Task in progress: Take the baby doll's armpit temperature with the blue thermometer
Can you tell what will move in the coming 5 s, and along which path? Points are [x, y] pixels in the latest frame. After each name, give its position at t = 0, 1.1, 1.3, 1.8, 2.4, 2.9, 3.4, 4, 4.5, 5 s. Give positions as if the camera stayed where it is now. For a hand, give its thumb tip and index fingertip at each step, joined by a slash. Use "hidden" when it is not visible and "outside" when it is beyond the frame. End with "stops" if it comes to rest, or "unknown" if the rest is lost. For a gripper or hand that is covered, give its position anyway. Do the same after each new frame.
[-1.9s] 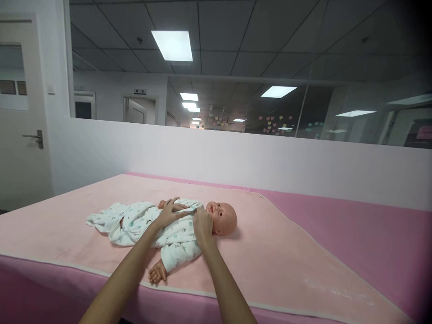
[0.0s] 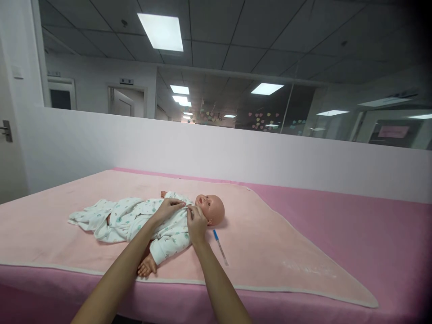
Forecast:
left hand: [186, 204]/[187, 204] [183, 207]/[191, 205] [183, 207]/[190, 205] [182, 207]/[186, 209] [185, 213]/[190, 202] [170, 213]/[172, 207] [171, 211]/[176, 208] [171, 210]/[175, 209] [172, 211]/[173, 210] [170, 206]/[172, 206]
right hand: [191, 208]/[187, 206] [191, 209]/[185, 208] [190, 210]/[185, 208] [192, 211]/[187, 211] [189, 212]/[186, 208] [181, 210]/[179, 205] [177, 209]/[175, 208] [180, 208]/[176, 209] [179, 208]/[176, 208] [175, 208]/[176, 206]

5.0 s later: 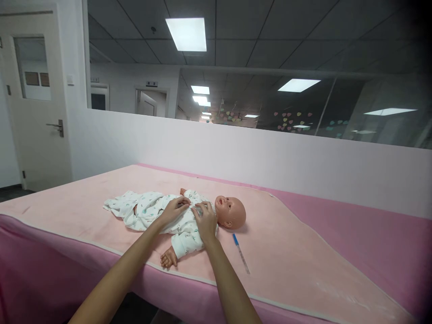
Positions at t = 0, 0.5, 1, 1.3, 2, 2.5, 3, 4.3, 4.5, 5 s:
left hand: [189, 205]/[191, 205] [174, 195]/[177, 191] [177, 211]/[179, 209] [177, 209]/[179, 209] [175, 210]/[180, 212] [175, 207]/[177, 210] stops

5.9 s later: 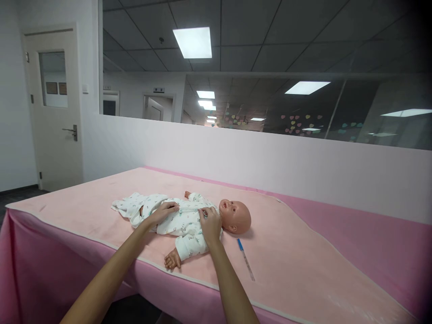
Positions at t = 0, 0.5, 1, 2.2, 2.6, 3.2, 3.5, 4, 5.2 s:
blue-tipped thermometer: [246, 259] [246, 259] [246, 259] [246, 259] [243, 258] [240, 255] [227, 265] [191, 214] [190, 212]
left hand: [181, 207]/[178, 213] [180, 209]/[182, 211] [181, 212]/[184, 209] [181, 212]/[185, 210] [177, 208]/[180, 202] [187, 232]/[197, 232] [220, 255]/[228, 249] [189, 215]/[194, 212] [190, 213]/[193, 210]
right hand: [202, 209]/[201, 212] [202, 209]/[201, 212] [202, 209]/[201, 212] [202, 209]/[201, 212] [230, 234]/[230, 232] [246, 261]/[238, 256] [228, 266]/[217, 257] [239, 196]/[225, 192] [219, 212]/[214, 208]

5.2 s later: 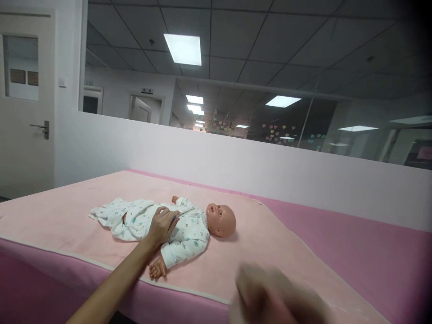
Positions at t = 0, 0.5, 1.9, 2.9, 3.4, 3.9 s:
blue-tipped thermometer: [177, 217] [187, 221] [229, 253] stops
left hand: [177, 218]/[180, 215] [185, 226]/[189, 219] [199, 215]/[199, 214] [195, 215]/[196, 217] [183, 218]/[187, 217] [183, 214]/[187, 215]
right hand: [206, 217]/[201, 212] [199, 211]/[193, 219] [234, 254]/[229, 252] [198, 218]/[194, 214] [202, 227]/[197, 226] [201, 225]/[195, 227]

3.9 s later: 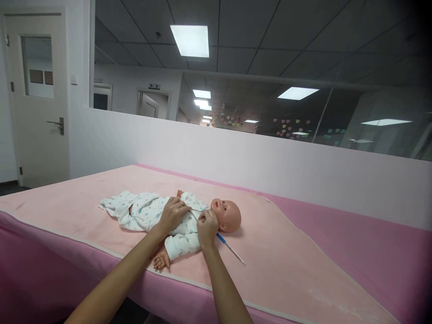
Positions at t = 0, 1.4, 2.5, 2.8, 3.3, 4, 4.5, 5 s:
left hand: [188, 208]/[192, 210] [184, 213]/[188, 213] [170, 211]/[173, 211] [169, 211]/[172, 213] [169, 210]/[170, 213] [170, 211]/[173, 211] [188, 188]/[191, 185] [199, 195]/[200, 199]
right hand: [206, 220]/[200, 221] [206, 218]/[200, 221] [206, 217]/[201, 222] [206, 218]/[202, 222] [207, 218]/[202, 222] [206, 218]/[201, 221] [236, 233]/[229, 230] [242, 249]/[241, 255]

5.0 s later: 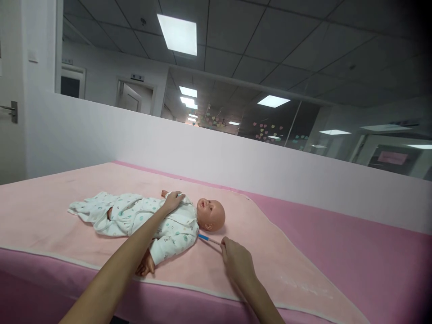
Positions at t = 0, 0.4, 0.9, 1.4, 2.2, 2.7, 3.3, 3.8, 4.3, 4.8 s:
blue-tipped thermometer: [215, 243] [193, 204] hidden hidden hidden hidden hidden hidden hidden hidden
left hand: [185, 194]/[185, 199] [189, 191]/[185, 197] [189, 193]/[187, 193] [183, 197]/[188, 195] [182, 203]/[176, 202] stops
right hand: [225, 245]/[224, 251] [198, 205]/[198, 210] [185, 206]/[184, 206] [177, 210]/[180, 206] [210, 217]/[209, 216] unknown

